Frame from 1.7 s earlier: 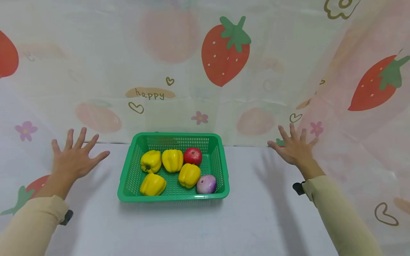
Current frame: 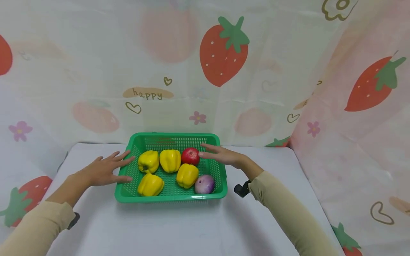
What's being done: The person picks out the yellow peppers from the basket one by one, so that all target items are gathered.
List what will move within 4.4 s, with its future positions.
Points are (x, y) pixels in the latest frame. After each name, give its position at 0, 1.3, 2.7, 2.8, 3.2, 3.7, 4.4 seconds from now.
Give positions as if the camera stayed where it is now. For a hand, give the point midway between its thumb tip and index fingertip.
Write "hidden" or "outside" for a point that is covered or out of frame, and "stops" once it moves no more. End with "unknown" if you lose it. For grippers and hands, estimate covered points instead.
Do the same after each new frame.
yellow bell pepper: (187, 176) (187, 176) (185, 177) (185, 177) (185, 177) (189, 168) (217, 143)
right hand: (198, 148) (186, 159) (181, 167) (180, 167) (180, 167) (183, 158) (212, 135)

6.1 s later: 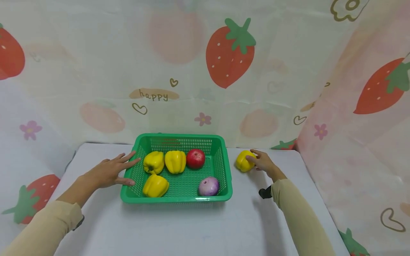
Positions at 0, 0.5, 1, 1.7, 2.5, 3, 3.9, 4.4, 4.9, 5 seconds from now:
right hand: (243, 151) (248, 144) (237, 135) (212, 133) (187, 141) (180, 145) (172, 149) (172, 154) (173, 157) (174, 157)

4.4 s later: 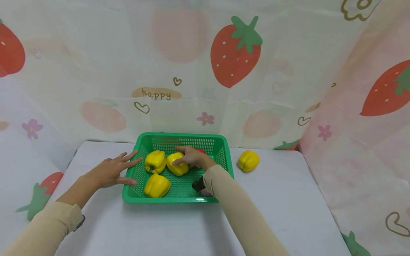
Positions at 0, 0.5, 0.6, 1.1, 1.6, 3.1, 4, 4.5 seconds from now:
yellow bell pepper: (177, 164) (177, 164) (176, 163) (175, 164) (177, 162) (237, 138) (272, 151) (271, 162)
right hand: (173, 153) (175, 156) (176, 157) (176, 157) (177, 154) (233, 132) (265, 146) (265, 155)

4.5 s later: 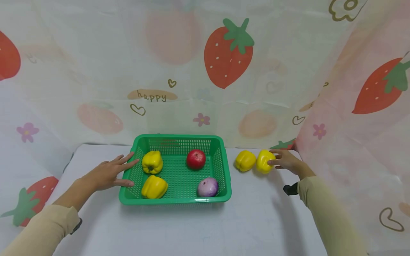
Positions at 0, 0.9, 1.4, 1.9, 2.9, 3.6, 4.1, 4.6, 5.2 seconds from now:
right hand: (261, 155) (260, 157) (254, 141) (236, 134) (191, 144) (172, 157) (164, 166) (157, 173) (155, 178)

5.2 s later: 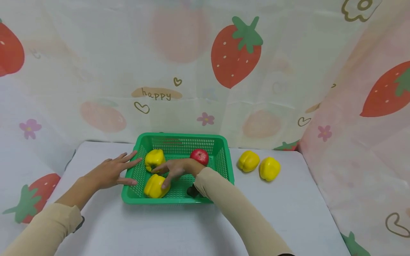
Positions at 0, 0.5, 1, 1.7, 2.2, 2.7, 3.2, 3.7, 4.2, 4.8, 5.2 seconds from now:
yellow bell pepper: (157, 186) (157, 187) (158, 186) (167, 174) (187, 160) (221, 153) (246, 157) (260, 170) (268, 182) (270, 190) (271, 191)
right hand: (158, 177) (157, 178) (159, 178) (167, 166) (186, 153) (219, 146) (243, 150) (256, 162) (263, 172) (265, 179) (266, 180)

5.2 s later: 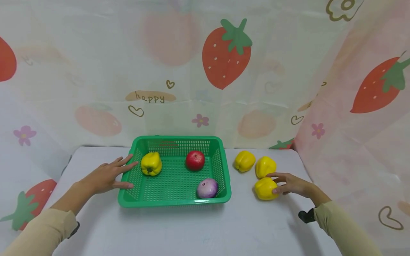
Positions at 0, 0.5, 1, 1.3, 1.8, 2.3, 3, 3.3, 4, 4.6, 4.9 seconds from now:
right hand: (262, 179) (266, 172) (254, 151) (237, 144) (208, 139) (189, 143) (172, 151) (165, 154) (158, 157) (151, 158) (152, 158)

